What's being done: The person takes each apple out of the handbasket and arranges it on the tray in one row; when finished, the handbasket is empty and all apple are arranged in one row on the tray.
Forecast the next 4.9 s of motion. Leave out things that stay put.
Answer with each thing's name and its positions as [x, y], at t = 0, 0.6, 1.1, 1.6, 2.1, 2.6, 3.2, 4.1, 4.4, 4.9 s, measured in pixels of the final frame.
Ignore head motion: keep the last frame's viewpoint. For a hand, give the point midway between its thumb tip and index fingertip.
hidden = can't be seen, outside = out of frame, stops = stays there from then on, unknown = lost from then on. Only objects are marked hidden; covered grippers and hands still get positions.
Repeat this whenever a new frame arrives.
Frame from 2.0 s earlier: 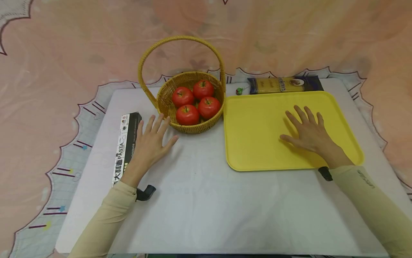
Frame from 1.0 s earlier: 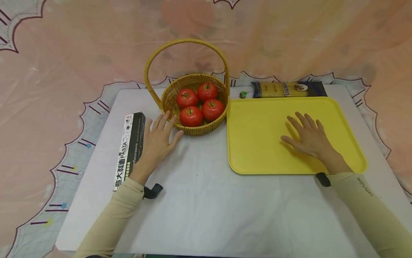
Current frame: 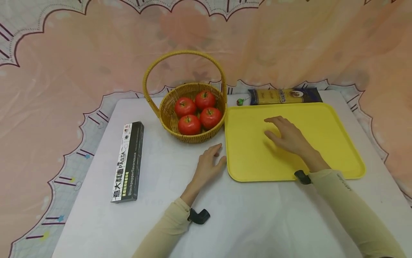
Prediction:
red apple: [210, 118] [210, 118] [210, 118] [210, 118] [209, 119] [208, 119] [208, 119] [210, 114] [212, 111] [217, 109]
right hand: [260, 127] [241, 123] [219, 118] [205, 119] [200, 121] [199, 124] [199, 123] [201, 115] [203, 111] [208, 110]

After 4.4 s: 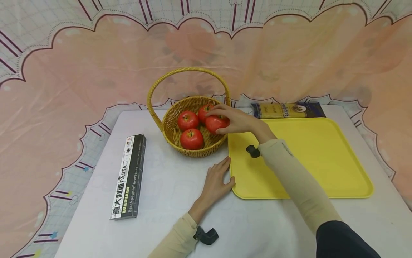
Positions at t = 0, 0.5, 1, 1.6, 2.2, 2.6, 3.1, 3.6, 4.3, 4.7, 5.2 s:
red apple: [217, 124] [222, 122] [232, 122] [243, 123] [249, 129] stops
right hand: [207, 124] [212, 123] [222, 123] [233, 124] [239, 130] [240, 132] [240, 130] [236, 127] [223, 127] [215, 130] [205, 134]

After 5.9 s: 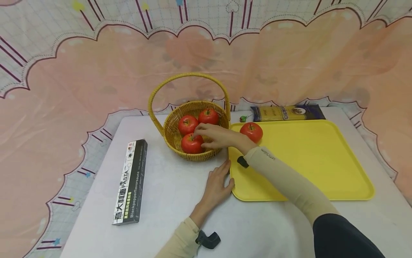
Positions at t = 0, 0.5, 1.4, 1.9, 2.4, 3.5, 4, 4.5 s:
red apple: [192, 143] [192, 144] [192, 144] [193, 144] [198, 143] [207, 138] [217, 133] [231, 128]
left hand: [227, 170] [228, 170] [229, 169] [229, 170] [228, 170] [228, 171] [233, 178] [245, 190]
right hand: [193, 143] [186, 146] [182, 146] [184, 146] [188, 144] [198, 138] [208, 133] [221, 129]

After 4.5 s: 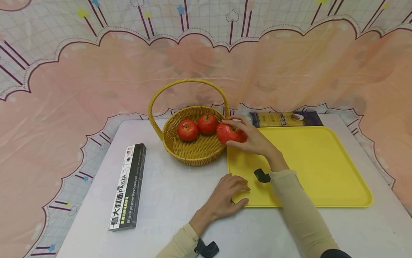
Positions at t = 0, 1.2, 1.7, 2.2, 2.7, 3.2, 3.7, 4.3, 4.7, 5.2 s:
red apple: [230, 133] [261, 130] [267, 131] [270, 133] [272, 134] stops
left hand: [244, 195] [248, 207] stops
right hand: [221, 134] [252, 130] [257, 130] [260, 131] [262, 133] [262, 134] [262, 134] [262, 133] [262, 133] [261, 129]

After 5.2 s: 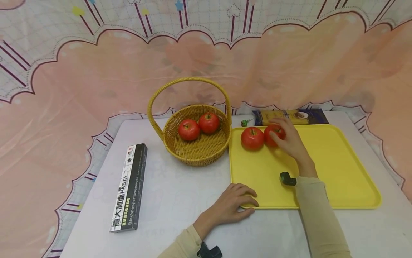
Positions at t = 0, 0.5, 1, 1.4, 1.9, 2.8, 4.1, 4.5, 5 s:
red apple: [209, 123] [209, 123] [209, 123] [209, 123] [209, 123] [209, 123] [207, 127] [207, 130] [207, 133]
right hand: [264, 128] [249, 131] [237, 132] [228, 132] [218, 133] [202, 131] [195, 130] [196, 133] [197, 136]

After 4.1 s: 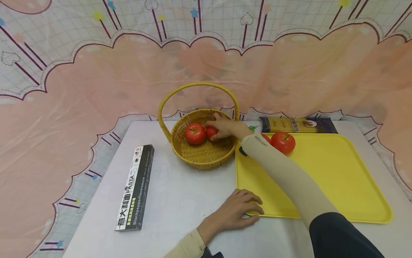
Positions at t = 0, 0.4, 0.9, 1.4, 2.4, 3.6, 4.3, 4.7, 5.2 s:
red apple: [214, 131] [214, 134] [215, 136] [216, 137] [221, 137] [242, 137] [259, 137] [265, 136] [275, 135]
right hand: [203, 134] [203, 136] [205, 139] [205, 139] [211, 139] [232, 137] [252, 136] [258, 134] [268, 131]

